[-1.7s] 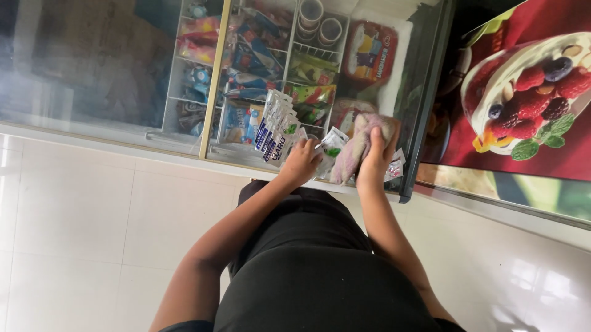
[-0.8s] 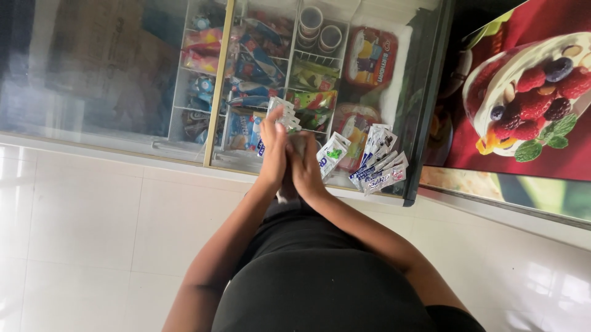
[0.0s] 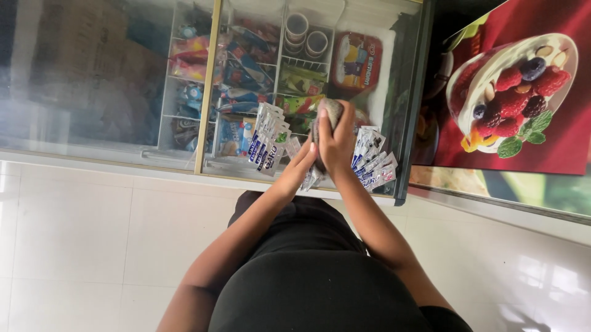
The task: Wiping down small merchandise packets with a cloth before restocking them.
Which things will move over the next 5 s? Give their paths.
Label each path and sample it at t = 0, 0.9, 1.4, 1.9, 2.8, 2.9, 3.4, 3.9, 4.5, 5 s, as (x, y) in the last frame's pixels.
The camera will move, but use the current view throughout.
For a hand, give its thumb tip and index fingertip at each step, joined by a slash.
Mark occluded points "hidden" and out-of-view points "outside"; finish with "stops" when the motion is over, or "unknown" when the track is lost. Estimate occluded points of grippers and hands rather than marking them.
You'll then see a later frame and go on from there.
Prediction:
pinkish-grey cloth: (325, 129) (300, 166) (315, 167) (377, 137) (273, 161) (270, 158) (280, 158) (295, 169) (314, 149) (330, 150)
white and green Gard sachet: (313, 148) (287, 129) (315, 131) (326, 156) (319, 156) (319, 156) (319, 156) (319, 156) hidden hidden
white and green Gard sachet: (273, 149) (273, 149) (273, 149) (273, 149) (265, 131) (259, 128) (271, 116) (279, 125) (308, 137) (334, 136)
left hand: (306, 142)/(319, 131) (278, 119)/(293, 101) (306, 125)/(318, 114) (323, 165)/(311, 152) (255, 127)/(262, 115) (248, 124)/(259, 108) (270, 110)/(267, 91) (276, 126)/(277, 114) (302, 141)/(305, 117) (322, 132)/(327, 113)
right hand: (324, 110)/(332, 104) (295, 154)/(301, 139) (309, 153)/(310, 149) (393, 120)/(393, 113) (268, 146)/(267, 141) (264, 139)/(265, 130) (278, 139)/(283, 132) (287, 158)/(294, 146) (309, 138)/(318, 124) (334, 136)/(339, 127)

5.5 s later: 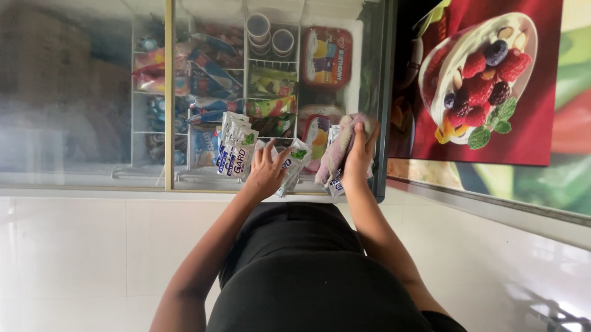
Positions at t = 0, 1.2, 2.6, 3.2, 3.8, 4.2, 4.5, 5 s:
pinkish-grey cloth: (343, 146) (237, 155) (292, 141) (334, 152) (280, 160) (248, 149) (252, 158) (236, 177)
white and green Gard sachet: (242, 153) (226, 136) (280, 158) (289, 159) (292, 159) stops
white and green Gard sachet: hidden hidden (220, 150) (220, 150) (220, 150) (208, 135) (204, 133) (186, 139)
left hand: (287, 169)/(289, 146) (221, 135)/(241, 124) (277, 152)/(280, 134) (288, 154)/(276, 140) (249, 153)/(236, 136) (228, 152)/(224, 140) (236, 159)/(225, 146) (228, 134)/(235, 136)
right hand: (362, 125)/(372, 115) (232, 143)/(242, 134) (298, 132)/(300, 119) (352, 140)/(363, 126) (285, 140)/(286, 132) (256, 128)/(259, 122) (255, 139)/(266, 129) (234, 164)/(234, 152)

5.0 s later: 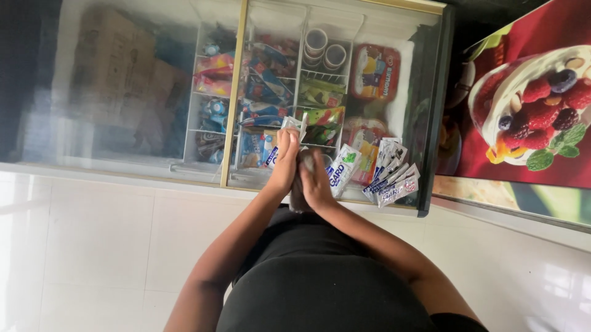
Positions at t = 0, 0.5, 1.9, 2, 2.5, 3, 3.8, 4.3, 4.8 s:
pinkish-grey cloth: (301, 178) (306, 187) (302, 178) (296, 188) (323, 182) (405, 151) (327, 164) (319, 164) (361, 160)
white and green Gard sachet: (299, 136) (294, 149) (288, 189) (280, 195) (316, 164) (348, 166) (346, 163) stops
white and green Gard sachet: hidden hidden hidden hidden hidden (286, 147) (289, 142) (317, 142) (352, 162)
left hand: (297, 137)/(301, 139) (293, 151)/(289, 128) (280, 168)/(276, 159) (269, 167)/(261, 152) (301, 142)/(313, 118) (344, 157)/(334, 152) (286, 152)/(273, 135) (309, 140)/(322, 135) (355, 156)/(355, 141)
right hand: (301, 165)/(300, 154) (307, 162)/(306, 156) (302, 160)/(291, 150) (298, 175)/(292, 161) (322, 174)/(321, 163) (432, 138)/(445, 124) (326, 143)/(328, 136) (316, 149)/(320, 142) (360, 149)/(368, 146)

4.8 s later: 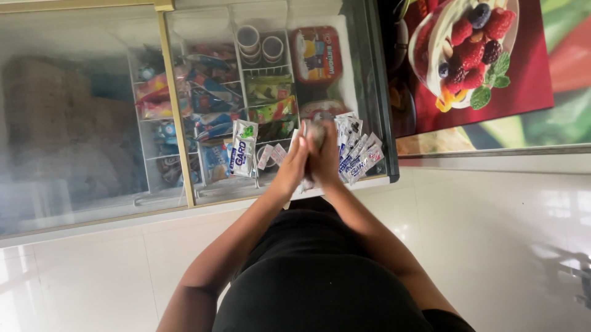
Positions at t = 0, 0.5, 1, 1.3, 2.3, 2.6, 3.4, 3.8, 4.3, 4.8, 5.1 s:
pinkish-grey cloth: (313, 143) (315, 176) (286, 172) (302, 141) (303, 159) (275, 155) (282, 160) (250, 158) (278, 159) (274, 173) (298, 134)
white and green Gard sachet: (297, 148) (290, 146) (264, 139) (299, 156) (279, 149) (279, 149) (279, 149) (279, 149) (279, 149) (279, 149) hidden
white and green Gard sachet: (243, 148) (243, 148) (243, 148) (243, 148) (245, 140) (244, 146) (246, 144) (238, 133) (270, 131) (238, 124) (282, 144)
left hand: (304, 141)/(304, 126) (279, 133)/(281, 134) (251, 119)/(268, 114) (282, 135)/(302, 132) (249, 151)/(231, 137) (239, 161)/(229, 153) (258, 156)/(250, 146) (229, 138)/(246, 130) (267, 138)/(268, 117) (231, 123)/(231, 112) (271, 134)/(280, 135)
right hand: (308, 133)/(316, 128) (306, 172)/(304, 161) (277, 163)/(276, 150) (301, 126)/(303, 117) (297, 143)/(299, 135) (266, 140)/(269, 132) (280, 148)/(289, 138) (245, 153)/(248, 137) (278, 146)/(279, 133) (267, 165)/(272, 149) (291, 128)/(298, 114)

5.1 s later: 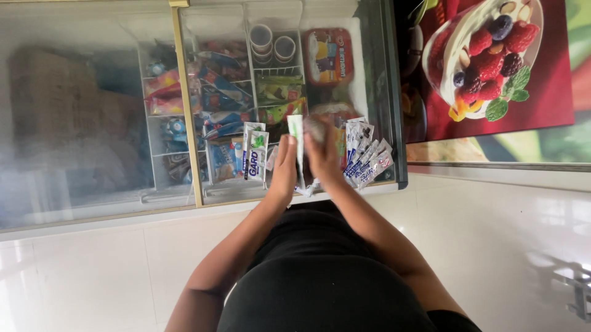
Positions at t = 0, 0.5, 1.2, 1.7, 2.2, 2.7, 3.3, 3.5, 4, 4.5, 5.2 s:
pinkish-grey cloth: (314, 138) (315, 130) (331, 164) (316, 164) (270, 169) (269, 172) (292, 175) (277, 156) (294, 153) (313, 177) (268, 159)
white and green Gard sachet: (296, 148) (307, 157) (303, 158) (303, 158) (303, 158) (303, 158) (303, 158) hidden hidden hidden hidden
white and green Gard sachet: (256, 156) (256, 156) (256, 156) (255, 149) (255, 146) (259, 142) (249, 158) (263, 157) (279, 155) (283, 146) (283, 146)
left hand: (286, 137)/(294, 138) (305, 144)/(294, 117) (298, 154)/(285, 142) (252, 157)/(238, 148) (242, 143)/(252, 121) (254, 140)/(276, 139) (241, 144)/(251, 142) (259, 144)/(277, 147) (286, 165)/(284, 157) (266, 154)/(264, 137) (250, 158)/(255, 146)
right hand: (308, 133)/(315, 119) (312, 133)/(308, 120) (329, 147)/(327, 138) (304, 154)/(305, 141) (264, 158)/(265, 142) (264, 156)/(270, 143) (284, 164)/(283, 158) (269, 151)/(274, 139) (299, 138)/(307, 127) (320, 164)/(325, 151) (261, 161)/(268, 148)

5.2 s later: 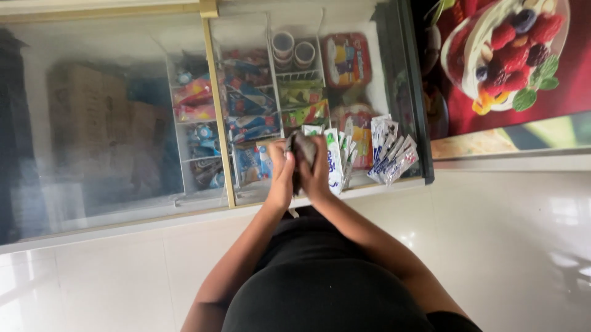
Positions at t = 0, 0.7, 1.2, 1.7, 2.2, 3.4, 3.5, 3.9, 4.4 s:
pinkish-grey cloth: (302, 155) (319, 170) (345, 172) (324, 192) (345, 189) (282, 169) (282, 169) hidden hidden
white and green Gard sachet: (292, 152) (306, 145) (311, 167) (300, 175) (321, 147) hidden hidden hidden hidden
left hand: (288, 153)/(290, 143) (295, 136)/(290, 120) (308, 145)/(299, 133) (282, 162)/(288, 153) (311, 134)/(310, 134) (242, 241)/(232, 236) (213, 272)/(206, 267) outside outside
right hand: (300, 155)/(306, 142) (314, 164)/(313, 156) (344, 168)/(336, 160) (324, 183)/(317, 177) (344, 173)/(337, 168) (250, 206)/(238, 187) (226, 233)/(210, 220) outside outside

